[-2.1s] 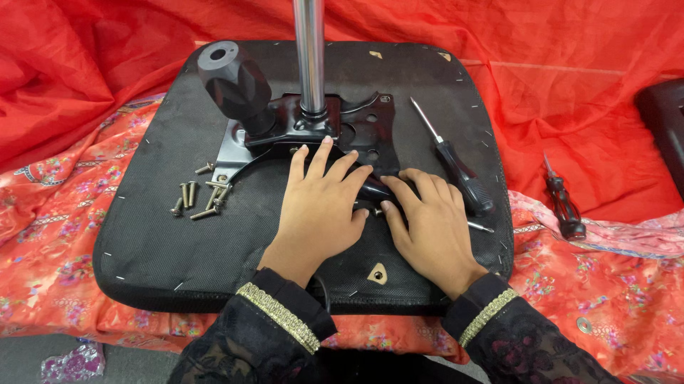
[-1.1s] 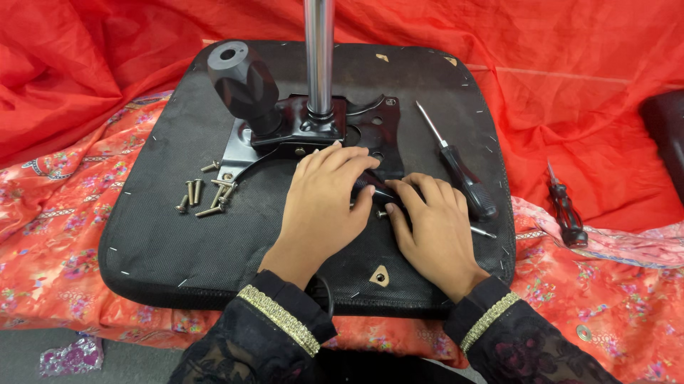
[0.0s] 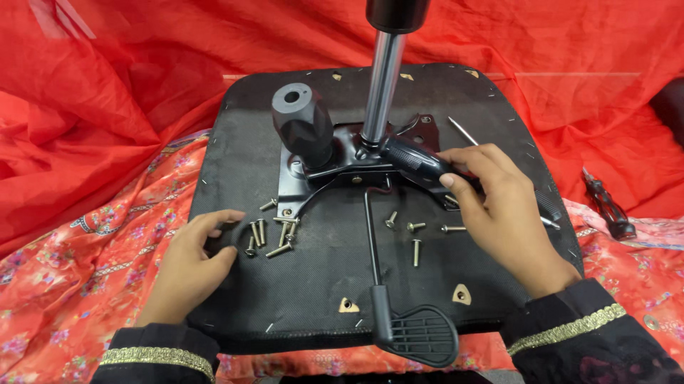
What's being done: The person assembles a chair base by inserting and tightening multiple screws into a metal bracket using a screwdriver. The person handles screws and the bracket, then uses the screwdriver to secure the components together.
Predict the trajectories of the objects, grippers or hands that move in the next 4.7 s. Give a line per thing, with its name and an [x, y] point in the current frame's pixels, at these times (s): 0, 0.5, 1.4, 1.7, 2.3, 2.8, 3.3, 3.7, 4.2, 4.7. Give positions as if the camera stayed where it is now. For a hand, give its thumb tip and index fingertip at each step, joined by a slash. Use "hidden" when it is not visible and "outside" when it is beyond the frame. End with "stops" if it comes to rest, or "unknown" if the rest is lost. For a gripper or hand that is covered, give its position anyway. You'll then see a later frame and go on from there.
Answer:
large black-handled screwdriver: [454, 181] [364, 166] [338, 162] [333, 136] [338, 119] [337, 121] [349, 132] [362, 131] [347, 137] [337, 138]
silver screw: [251, 246] [250, 238] [284, 206] stops
left hand: [226, 252]/[234, 218] [255, 247]/[253, 237] [291, 208]/[293, 199] [289, 205]/[293, 196] [294, 209]/[298, 199] [292, 206]/[295, 197] [296, 211]/[298, 204] [290, 207]/[295, 199] stops
right hand: [444, 179]/[442, 159] [346, 161]/[343, 135] [311, 164]/[319, 134] [309, 135]/[315, 105] [322, 134]/[322, 103] [310, 137]/[334, 104] [319, 146]/[349, 110] [333, 145]/[364, 107] [318, 155]/[354, 108] [309, 160]/[338, 110]

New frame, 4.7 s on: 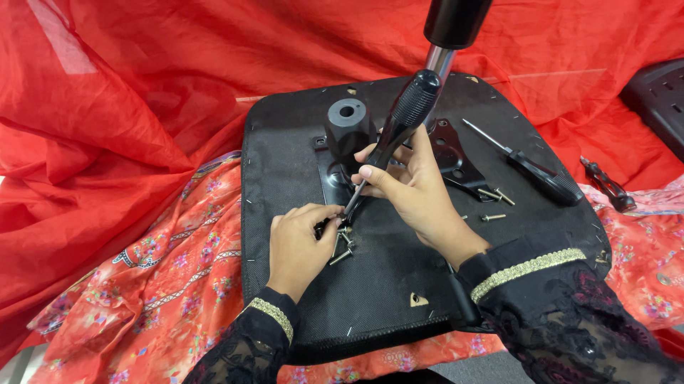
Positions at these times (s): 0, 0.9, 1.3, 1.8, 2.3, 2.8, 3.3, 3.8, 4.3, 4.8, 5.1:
large black-handled screwdriver: [388, 147] [378, 152] [371, 144] [371, 141] [361, 148] [358, 154] [348, 150] [345, 150] [351, 152] stops
left hand: [339, 219]/[341, 212] [338, 219]/[342, 213] [342, 217]/[342, 210] [346, 220]/[339, 214] [344, 224]/[341, 205] [339, 222]/[340, 212] [339, 224]/[339, 196] [345, 223]/[339, 215] [348, 223]/[339, 214] [351, 227]/[342, 212] [342, 224]/[344, 216]
right hand: [366, 170]/[385, 121] [355, 180]/[372, 133] [362, 151]/[361, 125] [357, 151]/[356, 128] [332, 157]/[343, 141] [331, 174]/[352, 155] [338, 158]/[335, 128] [324, 160]/[332, 148] [326, 166]/[340, 154] [325, 172]/[336, 160] [328, 161]/[335, 146]

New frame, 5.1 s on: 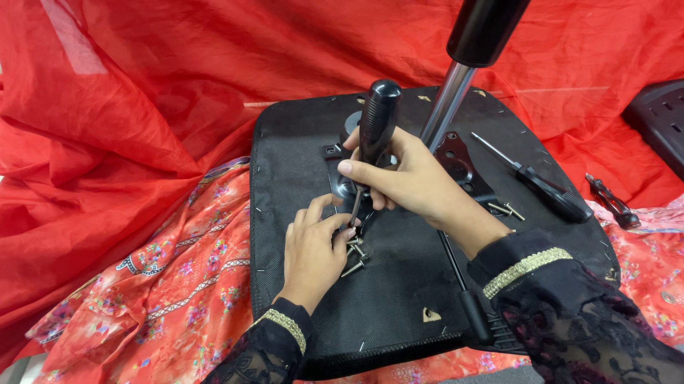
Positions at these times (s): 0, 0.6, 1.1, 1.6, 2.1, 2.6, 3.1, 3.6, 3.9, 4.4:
large black-handled screwdriver: [369, 159] [370, 159] [360, 162] [370, 159] [371, 159] [373, 160] [371, 158] [384, 159] stops
left hand: [351, 231]/[353, 223] [349, 232]/[355, 224] [354, 232]/[349, 224] [357, 233]/[353, 223] [350, 233]/[351, 223] [353, 231]/[349, 223] [347, 231]/[352, 222] [352, 228]/[348, 224] [348, 228]/[348, 223] [328, 232]/[350, 218]
right hand: [345, 168]/[351, 154] [342, 169]/[353, 166] [342, 183]/[355, 169] [353, 165]/[351, 160] [358, 161]/[358, 156] [350, 177]/[368, 156] [361, 165]/[359, 147] [359, 163]/[371, 142] [376, 154]/[369, 130] [358, 165]/[382, 155]

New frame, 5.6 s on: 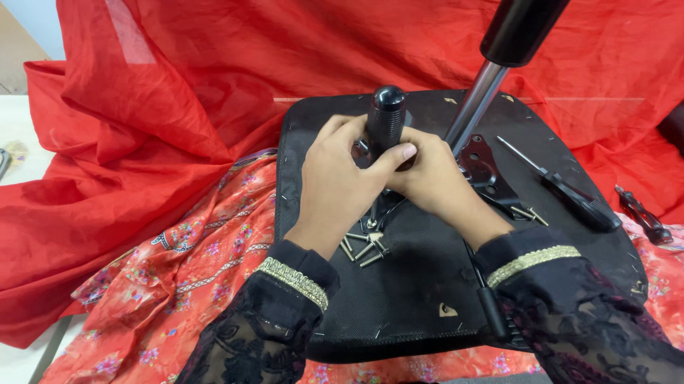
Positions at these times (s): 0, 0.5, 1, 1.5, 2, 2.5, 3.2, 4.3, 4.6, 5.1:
left hand: [412, 148]/[382, 116] [395, 158]/[370, 130] [396, 169]/[372, 145] [407, 169]/[384, 144] [408, 171]/[387, 147] [395, 157]/[373, 138] [401, 161]/[383, 142] [401, 158]/[383, 140] [397, 162]/[387, 130] [397, 154]/[393, 138]
right hand: [376, 170]/[374, 144] [370, 183]/[364, 158] [367, 187]/[366, 163] [372, 184]/[371, 162] [376, 194]/[376, 162] [372, 183]/[364, 166] [372, 184]/[376, 155] [376, 181]/[384, 159] [381, 175]/[375, 161] [377, 178]/[372, 158]

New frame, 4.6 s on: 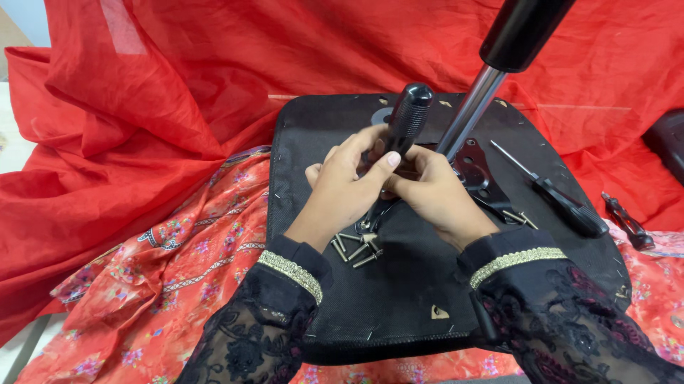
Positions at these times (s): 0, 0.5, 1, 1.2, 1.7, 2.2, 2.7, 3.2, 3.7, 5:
large black-handled screwdriver: [391, 156] [393, 160] [395, 155] [408, 158] [396, 155] [394, 156] [397, 154] [397, 155] [390, 154] [387, 153]
left hand: [399, 163]/[389, 131] [399, 155]/[395, 139] [375, 165]/[376, 148] [365, 213]/[361, 201] [369, 232]/[360, 223] [365, 230]/[362, 225] [367, 228]/[361, 225] [367, 228]/[363, 227] [367, 229]/[363, 226] [336, 232]/[360, 222]
right hand: [382, 175]/[376, 161] [379, 178]/[373, 158] [385, 164]/[386, 124] [382, 165]/[397, 141] [382, 159]/[401, 115] [387, 156]/[395, 118] [382, 150]/[397, 134] [401, 150]/[397, 110] [385, 151]/[399, 106] [369, 149]/[407, 113]

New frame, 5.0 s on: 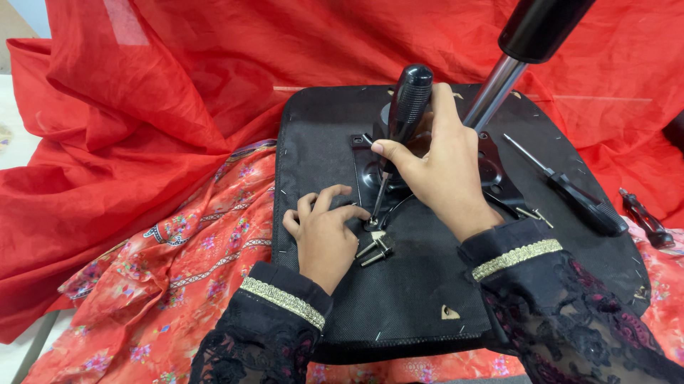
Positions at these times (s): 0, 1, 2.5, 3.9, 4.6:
large black-handled screwdriver: [393, 147] [443, 164] [550, 200] [578, 149] [608, 120]
silver screw: hidden [353, 211] [552, 146] [505, 201] [504, 205]
left hand: [341, 228]/[365, 218] [351, 212]/[349, 202] [550, 151]/[550, 137] [502, 204]/[501, 197] [504, 214]/[497, 202]
right hand: [375, 143]/[415, 104] [429, 156]/[477, 119] [530, 206]/[536, 182] [574, 127]/[561, 126] [597, 123]/[603, 100]

